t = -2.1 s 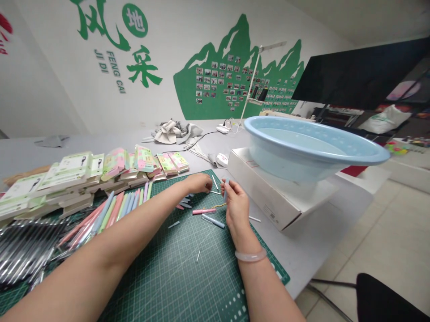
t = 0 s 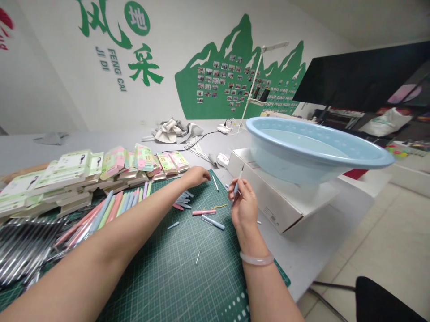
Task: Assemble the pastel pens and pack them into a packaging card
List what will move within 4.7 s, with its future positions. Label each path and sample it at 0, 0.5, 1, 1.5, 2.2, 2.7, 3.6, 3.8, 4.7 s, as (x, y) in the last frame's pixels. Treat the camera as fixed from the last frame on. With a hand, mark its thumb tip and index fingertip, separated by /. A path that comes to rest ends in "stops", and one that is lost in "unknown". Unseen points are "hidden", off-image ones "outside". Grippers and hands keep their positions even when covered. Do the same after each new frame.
light blue pen barrel: (236, 188) (240, 187) (237, 189) (227, 193) (209, 203) (206, 205) (221, 200) (220, 199) (206, 204)
white pen refill: (241, 174) (245, 172) (242, 174) (228, 177) (204, 189) (203, 190) (219, 182) (219, 181) (201, 187)
light blue pen front section: hidden hidden hidden hidden hidden hidden hidden (188, 206) (193, 173)
left hand: (207, 181)/(210, 181) (205, 183)/(215, 182) (195, 184)/(198, 185) (195, 186)/(195, 185) (202, 176)/(202, 174) (203, 185)/(203, 183) (177, 201)/(179, 202) (184, 206)/(186, 206) (190, 168)/(188, 167)
right hand: (239, 181)/(234, 182) (244, 181)/(238, 182) (242, 181)/(236, 183) (229, 184)/(223, 186) (207, 193)/(203, 197) (205, 194)/(201, 198) (220, 187)/(216, 190) (220, 187)/(215, 190) (203, 195)/(199, 199)

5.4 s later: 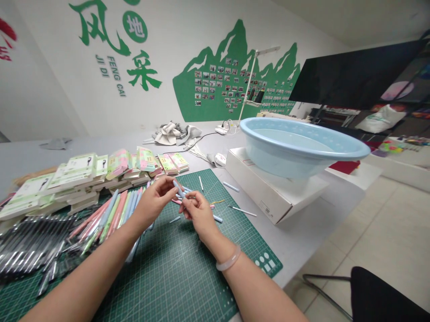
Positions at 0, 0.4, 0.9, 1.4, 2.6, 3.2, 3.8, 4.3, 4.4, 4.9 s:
light blue pen barrel: (186, 201) (177, 208) (186, 218) (184, 225) (180, 222) (181, 222) (181, 219) (190, 212) (193, 210) (190, 211)
white pen refill: hidden hidden hidden hidden hidden hidden (169, 202) (180, 192) (184, 191) (180, 195)
light blue pen front section: (178, 187) (169, 195) (174, 196) (170, 199) (169, 198) (166, 194) (159, 181) (165, 207) (168, 212) (163, 216)
left hand: (180, 189)/(180, 186) (173, 200)/(172, 193) (176, 197)/(181, 193) (172, 199)/(176, 195) (171, 198)/(176, 193) (168, 193)/(171, 189) (160, 179)/(162, 175) (172, 209)/(167, 208) (172, 217)/(166, 216) (183, 185)/(184, 186)
right hand: (184, 200)/(185, 199) (173, 208)/(176, 208) (180, 203)/(177, 209) (178, 204)/(173, 211) (177, 205)/(171, 213) (176, 208)/(171, 202) (178, 207)/(173, 203) (186, 200)/(182, 197) stops

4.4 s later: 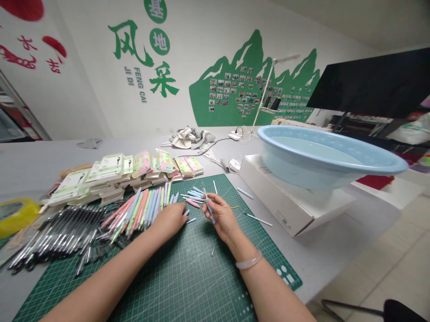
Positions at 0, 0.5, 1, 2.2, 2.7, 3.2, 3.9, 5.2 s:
light blue pen barrel: (211, 213) (207, 213) (210, 214) (232, 198) (229, 196) (224, 197) (219, 202) (206, 218)
white pen refill: (206, 194) (202, 197) (192, 181) (197, 207) stops
white pen refill: (215, 187) (215, 187) (215, 187) (215, 187) (218, 174) (221, 174) (216, 186) (199, 206)
left hand: (189, 218)/(184, 217) (203, 188)/(202, 189) (186, 166)/(184, 167) (196, 189)/(197, 189) (218, 177)/(218, 177) (223, 168)/(218, 166) (219, 181)/(219, 184) (181, 202)/(184, 202)
right hand: (208, 200)/(203, 198) (205, 203)/(202, 198) (208, 201)/(202, 198) (233, 187)/(230, 186) (231, 187)/(228, 184) (224, 191)/(222, 187) (219, 194)/(215, 191) (198, 207)/(197, 209)

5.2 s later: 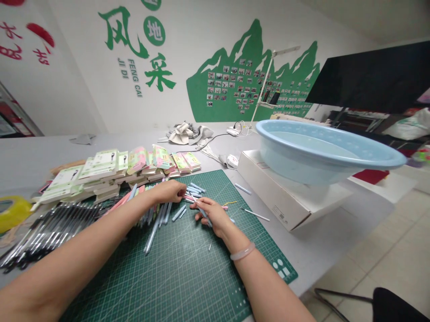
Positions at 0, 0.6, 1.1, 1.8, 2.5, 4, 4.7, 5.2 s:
light blue pen barrel: (204, 214) (203, 214) (205, 213) (205, 213) (209, 209) (225, 195) (222, 198) (220, 201)
white pen refill: (196, 202) (194, 201) (197, 201) (196, 199) (203, 191) (224, 176) (222, 179) (222, 181)
left hand: (178, 198)/(182, 198) (180, 188)/(182, 188) (187, 186)/(190, 187) (189, 187)/(192, 188) (184, 199)/(183, 198) (182, 189)/(184, 188) (178, 201)/(179, 202) (183, 213)/(182, 210)
right hand: (195, 203)/(194, 205) (196, 201)/(193, 206) (198, 199)/(196, 204) (198, 200)/(194, 203) (207, 194)/(202, 197) (225, 183)/(221, 185) (223, 185)/(220, 186) (222, 185)/(220, 187)

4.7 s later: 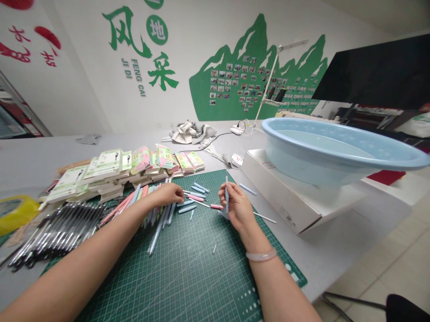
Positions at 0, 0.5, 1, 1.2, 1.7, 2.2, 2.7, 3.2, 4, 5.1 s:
light blue pen barrel: (226, 199) (224, 203) (220, 203) (219, 204) (213, 209) (214, 210) (212, 202) (211, 203) (206, 202) (210, 214)
white pen refill: (226, 180) (226, 182) (220, 183) (217, 184) (207, 191) (207, 190) hidden hidden hidden hidden
light blue pen front section: (186, 203) (190, 204) (187, 202) (186, 195) (194, 171) (199, 173) (204, 185) (205, 187) (200, 186) (200, 189)
left hand: (181, 202)/(183, 203) (187, 214)/(185, 211) (184, 202)/(183, 204) (183, 199)/(185, 196) (195, 173)/(196, 171) (201, 175)/(202, 175) (206, 188)/(206, 189) (207, 191)/(208, 191) (205, 188)/(208, 186) (200, 188)/(201, 184)
right hand: (228, 186)/(224, 187) (227, 186)/(225, 188) (222, 187)/(218, 190) (219, 189)/(214, 192) (211, 195)/(205, 198) (210, 194)/(206, 197) (205, 199)/(210, 196) (205, 199)/(208, 201) (203, 204)/(206, 204) (205, 199)/(202, 204)

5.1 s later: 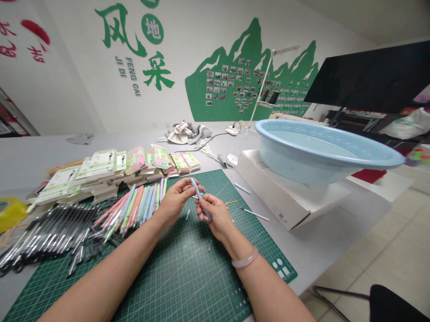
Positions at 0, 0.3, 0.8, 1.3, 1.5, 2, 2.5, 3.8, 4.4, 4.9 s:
light blue pen barrel: (206, 212) (206, 212) (203, 211) (203, 203) (201, 198) (204, 195) (197, 201) (191, 202) (192, 212) (199, 211)
light blue pen front section: (196, 189) (196, 189) (197, 190) (191, 189) (188, 186) (191, 186) (187, 188) (181, 183) (185, 189) (192, 193)
left hand: (196, 187)/(197, 183) (196, 187)/(198, 183) (195, 187)/(200, 184) (187, 181)/(190, 180) (182, 179)/(186, 178) (185, 180)/(189, 180) (184, 179)/(187, 178) (183, 178)/(188, 178) (186, 181)/(190, 184) (192, 186)/(197, 187)
right hand: (201, 198)/(198, 203) (202, 198)/(199, 202) (202, 197)/(197, 204) (208, 192)/(195, 192) (208, 196)/(195, 188) (210, 198)/(199, 189) (202, 208)/(193, 194) (194, 209)/(195, 201) (193, 207)/(187, 210) (198, 199)/(192, 208)

